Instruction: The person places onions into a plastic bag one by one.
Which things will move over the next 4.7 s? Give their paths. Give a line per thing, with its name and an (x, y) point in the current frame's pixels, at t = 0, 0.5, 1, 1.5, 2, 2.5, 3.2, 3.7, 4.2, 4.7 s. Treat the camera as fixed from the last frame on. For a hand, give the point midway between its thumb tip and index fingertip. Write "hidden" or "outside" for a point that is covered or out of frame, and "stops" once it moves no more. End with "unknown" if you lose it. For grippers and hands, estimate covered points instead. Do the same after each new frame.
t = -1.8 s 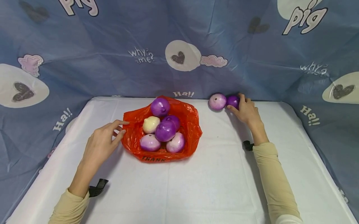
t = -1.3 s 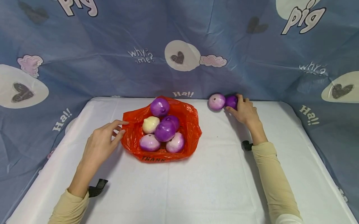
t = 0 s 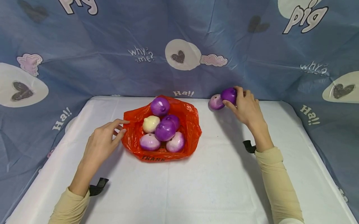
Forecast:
dark purple onion: (229, 96) (217, 94) (201, 97) (183, 102) (169, 105) (164, 109) (171, 112) (176, 115) (186, 125) (186, 125)
right hand: (226, 95) (213, 94) (196, 97) (177, 102) (163, 104) (157, 108) (165, 112) (170, 114) (173, 115) (179, 107)

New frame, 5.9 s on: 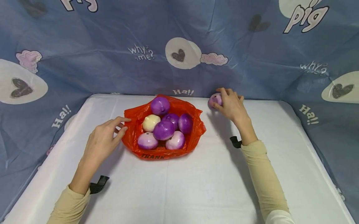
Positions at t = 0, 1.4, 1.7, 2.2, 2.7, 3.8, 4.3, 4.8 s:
pale purple and white onion: (217, 101) (216, 102) (216, 102) (215, 99) (208, 95) (180, 99) (173, 107) (172, 111)
right hand: (211, 97) (211, 100) (211, 101) (210, 98) (203, 94) (174, 99) (166, 107) (165, 112)

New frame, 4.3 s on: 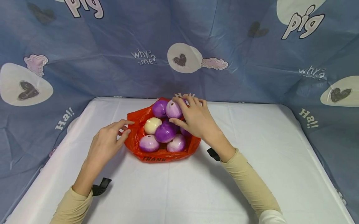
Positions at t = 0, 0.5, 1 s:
right hand: (168, 109) (166, 115) (169, 117)

